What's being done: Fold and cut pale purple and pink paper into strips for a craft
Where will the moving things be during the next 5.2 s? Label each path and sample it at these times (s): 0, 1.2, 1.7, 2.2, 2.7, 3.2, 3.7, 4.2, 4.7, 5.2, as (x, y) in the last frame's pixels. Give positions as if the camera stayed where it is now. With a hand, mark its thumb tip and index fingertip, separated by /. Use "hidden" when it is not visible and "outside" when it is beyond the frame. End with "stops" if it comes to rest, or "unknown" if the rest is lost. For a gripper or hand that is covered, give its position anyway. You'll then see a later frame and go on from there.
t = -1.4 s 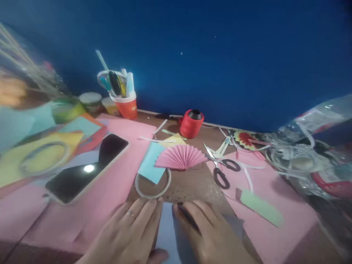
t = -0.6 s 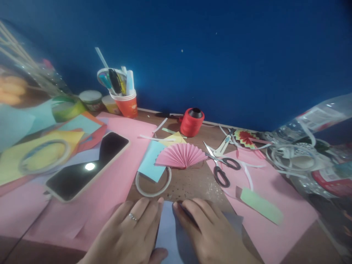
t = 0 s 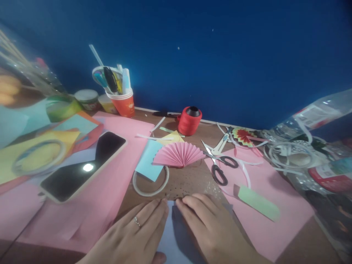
pale purple paper sheet with folded edge: (180, 237) (180, 238) (180, 238) (179, 239) (179, 241) (186, 244) (183, 244) stops
left hand: (161, 243)/(167, 215) (169, 243)/(170, 213) (171, 245)/(169, 212) (173, 247)/(169, 215) (172, 248)/(169, 214) (166, 251)/(167, 235) (164, 246)/(162, 225) (162, 247)/(162, 227) (163, 249)/(162, 227) (163, 246)/(163, 224)
right hand: (192, 214)/(178, 202) (197, 212)/(181, 200) (196, 210)/(183, 201) (196, 210)/(183, 202) (196, 212)/(183, 202) (170, 208)/(161, 202) (168, 213)/(160, 205) (166, 211)/(160, 207) (166, 213)/(158, 205) (166, 212)/(158, 205)

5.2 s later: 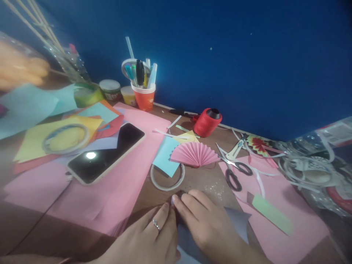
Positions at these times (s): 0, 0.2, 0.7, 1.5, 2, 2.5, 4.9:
pale purple paper sheet with folded edge: (199, 238) (199, 238) (199, 236) (194, 236) (193, 234) (197, 235) (206, 234)
left hand: (178, 239)/(178, 217) (178, 241)/(177, 219) (183, 242)/(178, 217) (183, 244)/(183, 201) (181, 246)/(183, 201) (183, 244)/(185, 201) (162, 215)/(187, 201)
right hand: (185, 207)/(175, 199) (184, 208)/(174, 199) (188, 209)/(179, 207) (203, 210)/(194, 206) (201, 210)/(196, 209) (217, 212)/(204, 203) (246, 211)/(235, 207)

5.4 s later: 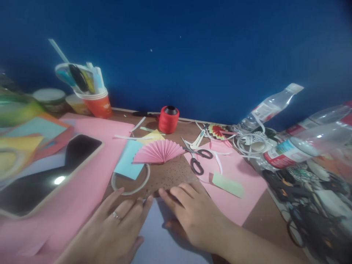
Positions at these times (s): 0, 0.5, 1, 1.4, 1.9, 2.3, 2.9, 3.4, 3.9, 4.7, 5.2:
pale purple paper sheet with folded edge: (164, 235) (167, 232) (173, 231) (166, 238) (167, 231) (170, 246) (175, 262) (169, 262) (166, 263) (163, 263) outside
left hand: (146, 231)/(154, 204) (148, 234)/(152, 205) (137, 227)/(152, 202) (134, 218)/(146, 185) (124, 183)/(137, 177) (165, 199)/(157, 201) (175, 215)/(167, 220) (172, 202)/(169, 207) (172, 201)/(169, 203) (171, 206)/(165, 207) (166, 212)/(164, 205)
right hand: (167, 225)/(160, 193) (182, 218)/(174, 200) (200, 200)/(192, 193) (198, 198)/(197, 200) (205, 192)/(202, 179) (198, 199)/(195, 179) (185, 201)/(189, 207) (177, 209)/(177, 206) (180, 207)/(175, 204) (183, 206)/(182, 211) (180, 212)/(180, 214)

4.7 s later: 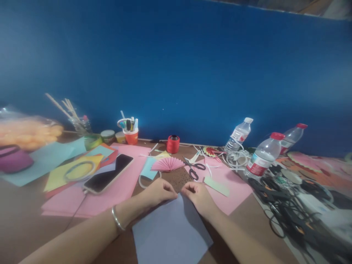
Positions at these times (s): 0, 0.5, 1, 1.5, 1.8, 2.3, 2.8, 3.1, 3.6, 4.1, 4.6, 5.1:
pale purple paper sheet with folded edge: (172, 231) (172, 234) (178, 219) (182, 231) (181, 229) (182, 229) (181, 227) (177, 230) (176, 230) (180, 227) stops
left hand: (176, 197)/(173, 200) (173, 201)/(172, 200) (165, 190)/(165, 189) (168, 202)/(176, 199) (167, 207)/(175, 204) (161, 207)/(167, 207) (160, 209)/(168, 194) (161, 209)/(168, 199) (161, 209)/(166, 200) (161, 212)/(162, 203) (160, 212)/(162, 203) (158, 203)/(161, 198)
right hand: (183, 191)/(183, 195) (181, 194)/(182, 197) (190, 184)/(191, 189) (187, 197)/(185, 199) (187, 197)/(183, 196) (191, 196)/(192, 203) (194, 203)/(183, 192) (174, 210)/(169, 198) (175, 210)/(167, 199) (194, 202)/(188, 198) (197, 204)/(188, 193) (199, 196)/(194, 194)

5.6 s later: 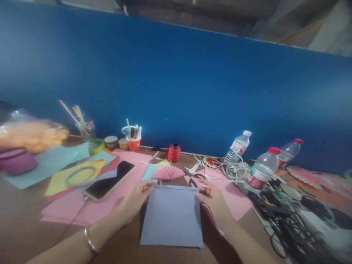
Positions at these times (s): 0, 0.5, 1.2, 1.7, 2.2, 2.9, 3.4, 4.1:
pale purple paper sheet with folded edge: (173, 215) (174, 212) (175, 221) (173, 224) (169, 236) (164, 227) (125, 201) (84, 173)
left hand: (155, 186)/(157, 185) (155, 188)/(157, 182) (158, 196)/(158, 189) (158, 193)/(159, 191) (159, 198)/(159, 204) (157, 189)/(153, 196) unknown
right hand: (198, 194)/(198, 181) (198, 195)/(199, 182) (196, 198)/(193, 193) (193, 204)/(189, 197) (187, 219)/(182, 208) (190, 215)/(197, 226) (194, 198)/(194, 208) (194, 198)/(193, 208)

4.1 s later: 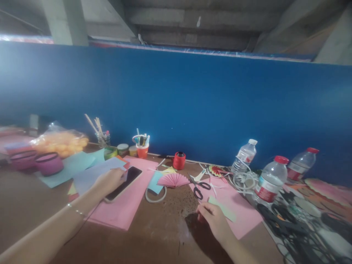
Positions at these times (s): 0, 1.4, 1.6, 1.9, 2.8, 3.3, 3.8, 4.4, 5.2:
plain pale purple paper sheet: (120, 177) (177, 212) (176, 216) (179, 218) (184, 192) (188, 207) (189, 203) stops
left hand: (127, 178)/(126, 174) (170, 176)/(171, 181) (172, 182)/(171, 182) (168, 180)/(169, 185) (160, 171)/(161, 175) (169, 250)/(182, 222) (161, 244)/(174, 220) (162, 237)/(173, 221) (160, 237)/(176, 229)
right hand: (198, 204)/(197, 215) (204, 198)/(200, 207) (199, 201)/(200, 207) (200, 202)/(203, 208) (215, 212)/(208, 209) (202, 226)/(203, 232) (180, 234)/(184, 232) (178, 222)/(178, 228) (178, 222)/(182, 226)

